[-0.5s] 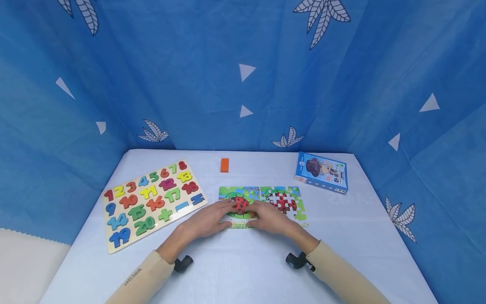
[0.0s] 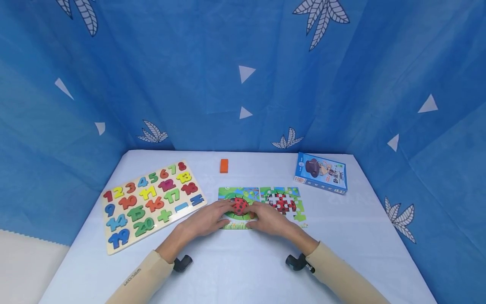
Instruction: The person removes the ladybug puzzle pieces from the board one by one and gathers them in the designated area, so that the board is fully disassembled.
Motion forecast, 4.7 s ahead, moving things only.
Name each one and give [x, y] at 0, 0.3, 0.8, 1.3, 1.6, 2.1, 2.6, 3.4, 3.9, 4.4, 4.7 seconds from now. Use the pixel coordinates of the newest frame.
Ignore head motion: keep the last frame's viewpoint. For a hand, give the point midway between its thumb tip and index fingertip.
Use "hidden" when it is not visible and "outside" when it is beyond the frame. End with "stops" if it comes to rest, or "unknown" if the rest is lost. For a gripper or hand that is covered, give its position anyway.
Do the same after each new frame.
green grass jigsaw edge piece: [238, 225] [238, 225] [238, 224] [238, 221] [237, 221] [253, 219] [275, 220] [284, 221] stops
right hand: [243, 222] [243, 222] [243, 220] [242, 218] [243, 218] [259, 213] [280, 216] [289, 218] stops

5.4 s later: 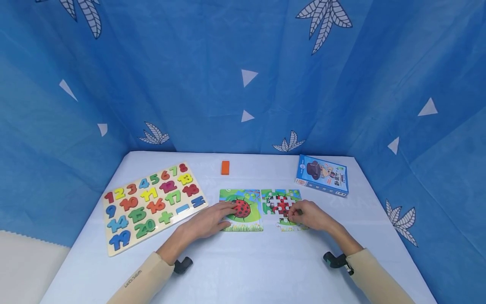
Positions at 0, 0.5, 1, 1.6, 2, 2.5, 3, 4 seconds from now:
right hand: [291, 221] [291, 221] [282, 218] [246, 224] [233, 221] [230, 220] stops

